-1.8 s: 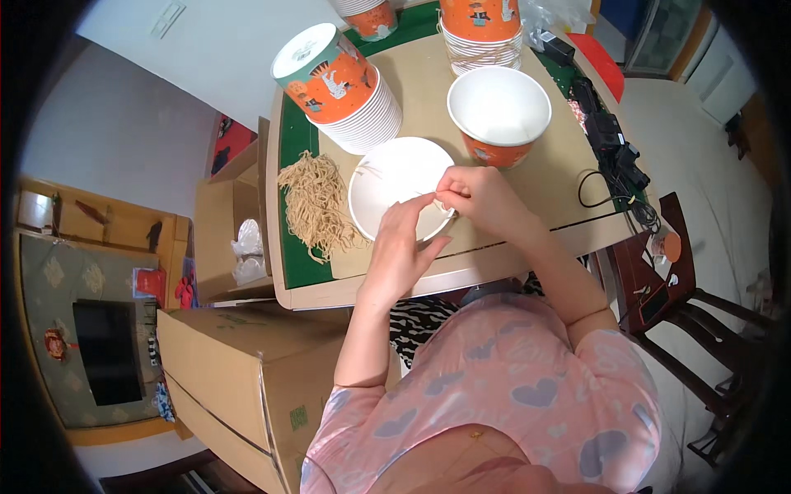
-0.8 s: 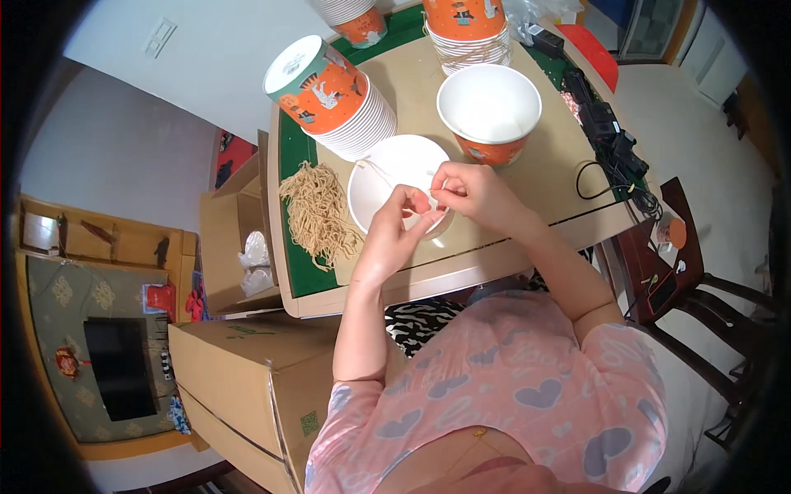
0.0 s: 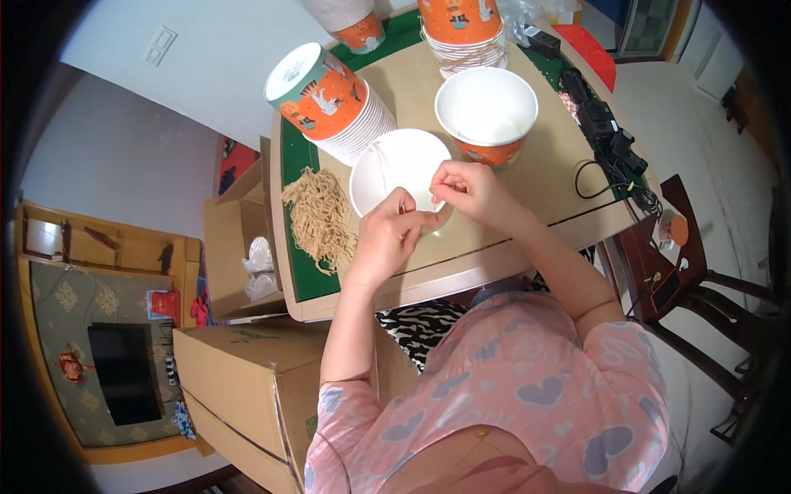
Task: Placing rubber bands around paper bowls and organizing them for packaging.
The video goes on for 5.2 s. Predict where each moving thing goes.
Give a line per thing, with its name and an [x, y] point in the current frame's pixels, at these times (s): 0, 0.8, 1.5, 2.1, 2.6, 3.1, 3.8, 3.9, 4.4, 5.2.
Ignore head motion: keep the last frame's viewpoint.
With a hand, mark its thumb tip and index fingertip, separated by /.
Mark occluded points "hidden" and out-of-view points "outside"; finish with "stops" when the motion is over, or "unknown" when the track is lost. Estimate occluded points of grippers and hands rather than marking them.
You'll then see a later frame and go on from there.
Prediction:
orange paper bowl with white inside: [399, 177] [399, 209] [385, 212] [386, 213] [386, 212] [387, 212] [387, 213] [387, 213] [388, 214] [392, 219]
beige string: [426, 207] [419, 203] [415, 217] [415, 216] [417, 220] stops
left hand: [420, 225]/[430, 219] [421, 218]/[429, 211] [415, 207]/[424, 214] [418, 221]/[419, 216] [421, 227]/[417, 221] [424, 229]/[421, 226] [417, 226]/[418, 214] [415, 225]/[416, 217] [413, 226]/[414, 215] [408, 222]/[410, 218]
right hand: [433, 191]/[434, 193] [430, 198]/[432, 195] [432, 213]/[425, 203] [431, 221]/[427, 212] [430, 222]/[432, 217] [430, 222]/[431, 216] [429, 222]/[431, 218] stops

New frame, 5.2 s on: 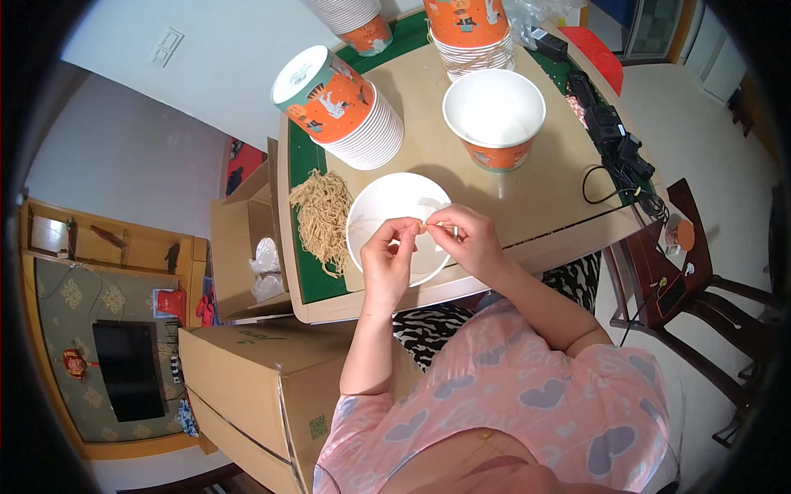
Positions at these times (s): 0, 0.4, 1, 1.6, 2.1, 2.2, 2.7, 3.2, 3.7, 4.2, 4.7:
orange paper bowl with white inside: [399, 224] [400, 222] [403, 221] [397, 224] [388, 224] [383, 230] [425, 213] [429, 217] [435, 224] [435, 247] outside
beige string: [421, 227] [425, 223] [421, 223] [426, 227] [432, 217] [431, 220] [403, 167] hidden hidden hidden hidden
left hand: [415, 227]/[418, 223] [415, 228]/[415, 222] [409, 224]/[408, 222] [414, 230]/[412, 229] [427, 223]/[425, 219] [431, 219]/[426, 206] [374, 197]/[377, 201] [403, 230]/[406, 225] [400, 224]/[409, 209] [404, 216]/[411, 209] [410, 230]/[410, 227]
right hand: [433, 229]/[432, 223] [433, 228]/[434, 224] [435, 227]/[436, 217] [445, 232]/[449, 227] [454, 227]/[454, 211] [450, 207]/[448, 194] [463, 176]/[460, 175] [452, 197]/[444, 188] [455, 159]/[452, 168] [464, 156]/[452, 136] outside

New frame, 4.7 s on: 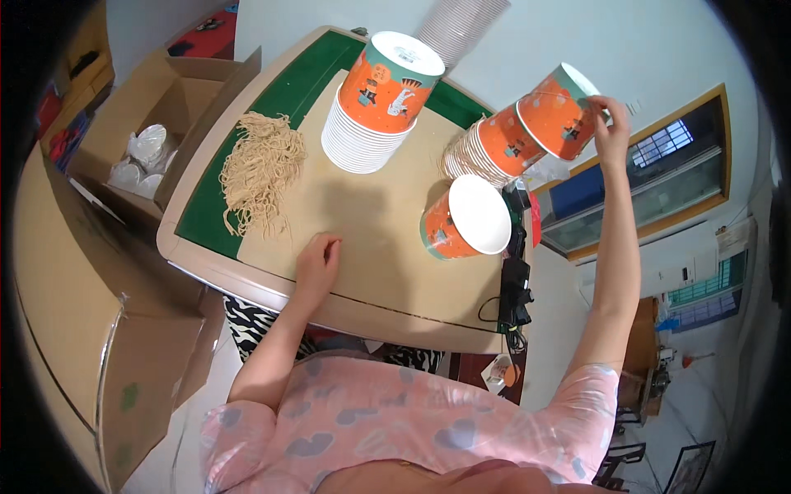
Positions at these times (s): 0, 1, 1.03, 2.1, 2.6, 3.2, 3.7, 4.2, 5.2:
orange paper bowl with white inside: [560, 112] [519, 138] stops
orange paper bowl with white inside: [468, 217] [469, 217] [469, 216] [420, 235] [420, 235] [420, 235] [420, 235] [420, 235] [387, 205]
beige string: hidden hidden hidden [325, 250] [321, 278] [372, 322] [341, 274] [412, 305] [417, 282]
left hand: [335, 244]/[336, 241] [342, 244]/[342, 241] [342, 245]/[342, 242] [358, 292]/[357, 284] [368, 340]/[367, 336] [373, 355]/[371, 356] [306, 264]/[306, 248] [345, 242]/[364, 223] [408, 250]/[407, 243]
right hand: [595, 108]/[592, 98] [460, 237]/[466, 225] [461, 240]/[465, 233] [368, 301]/[356, 302] [368, 300]/[364, 300] [373, 302]/[366, 294] [369, 300]/[369, 290] [416, 297]/[416, 296] [418, 277]/[417, 276]

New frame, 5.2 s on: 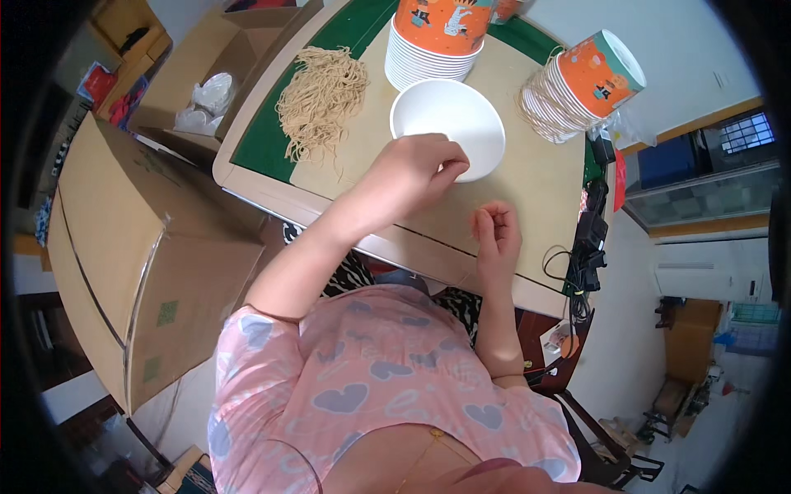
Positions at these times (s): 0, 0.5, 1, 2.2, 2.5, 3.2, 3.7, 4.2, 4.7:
beige string: [477, 219] [456, 227] [454, 225] [443, 242] [442, 242] [443, 242] [453, 229] [456, 193] [452, 213]
left hand: [464, 177]/[464, 170] [454, 212]/[441, 233] [452, 213]/[443, 233] [435, 248]/[435, 251] [432, 249]/[428, 245] [436, 247]/[436, 238] [441, 228]/[442, 222] [451, 171]/[459, 172] [459, 182]/[468, 179]
right hand: [479, 212]/[478, 211] [460, 227]/[462, 220] [459, 228]/[460, 224] [451, 248]/[449, 240] [448, 249]/[448, 240] [452, 247]/[453, 242] [455, 235]/[458, 231] [463, 189]/[464, 191] [466, 188]/[467, 189]

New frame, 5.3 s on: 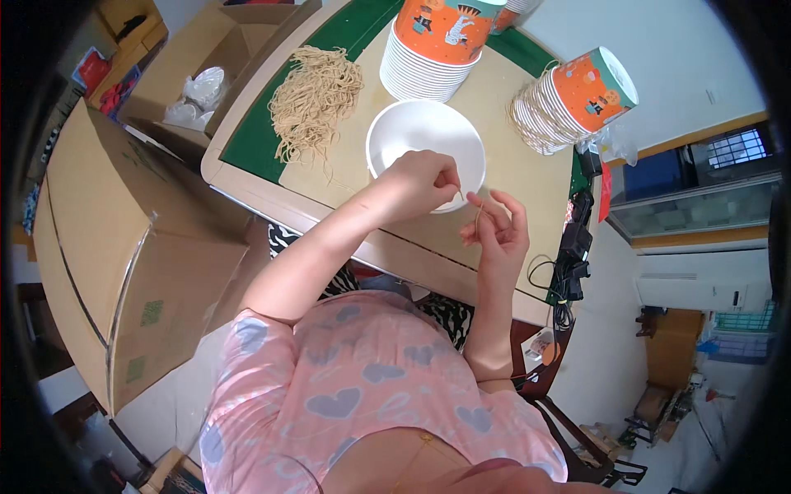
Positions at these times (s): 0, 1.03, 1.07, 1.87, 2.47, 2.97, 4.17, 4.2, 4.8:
orange paper bowl with white inside: [425, 151] [424, 153] [424, 153] [407, 169] [397, 183] [394, 184] [408, 176] stops
beige string: [471, 209] [436, 196] [436, 196] [414, 216] [466, 223] [459, 223] [458, 221] [457, 221] [449, 233]
left hand: [452, 190]/[449, 190] [460, 186]/[452, 198] [462, 188]/[451, 199] [472, 208]/[462, 208] [456, 238]/[456, 233] [446, 237]/[448, 230] [449, 229]/[447, 224] [450, 229]/[448, 224] [448, 218]/[447, 214]
right hand: [478, 212]/[487, 192] [474, 196]/[477, 191] [471, 198]/[474, 192] [465, 216]/[470, 214] [470, 223]/[487, 211] [463, 227]/[483, 210] [460, 226]/[486, 207] [460, 226]/[485, 207] [444, 241]/[461, 233]

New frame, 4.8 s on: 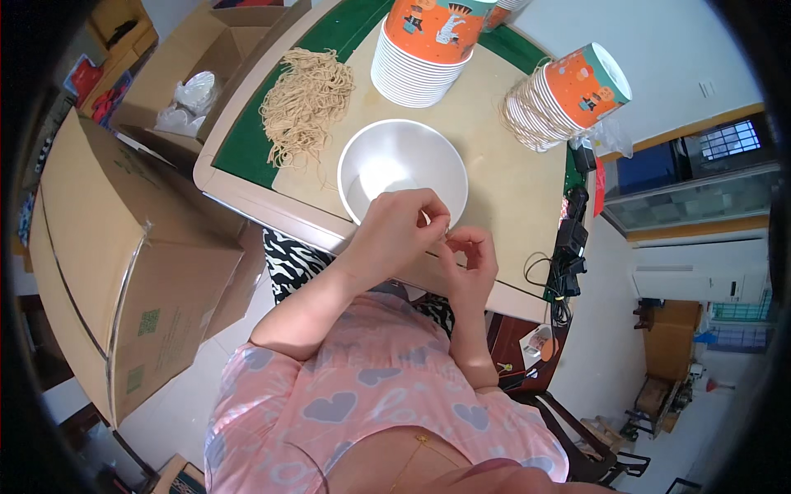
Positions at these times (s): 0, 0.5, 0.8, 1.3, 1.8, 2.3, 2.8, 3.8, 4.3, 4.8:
orange paper bowl with white inside: [402, 178] [402, 177] [401, 176] [409, 181] [409, 181] [413, 181] [415, 179] [414, 179] [454, 174] [450, 169]
beige string: [445, 235] [447, 222] [450, 222] [449, 226] [449, 225] [447, 222] [455, 220] [452, 221] [449, 184] [443, 159]
left hand: [444, 220]/[442, 216] [444, 215]/[442, 209] [446, 229]/[453, 194] [444, 237]/[455, 202] [443, 226]/[443, 221] [443, 217]/[441, 213] [447, 216]/[445, 211] [433, 209]/[430, 204] [395, 228]/[399, 214] [403, 209]/[408, 202]
right hand: [440, 243]/[457, 234] [450, 230]/[452, 219] [450, 227]/[452, 222] [450, 227]/[453, 222] [449, 228]/[452, 222] [449, 226]/[451, 218] [460, 223]/[459, 212] [459, 236]/[464, 232] [508, 150]/[507, 150] [458, 229]/[456, 215]

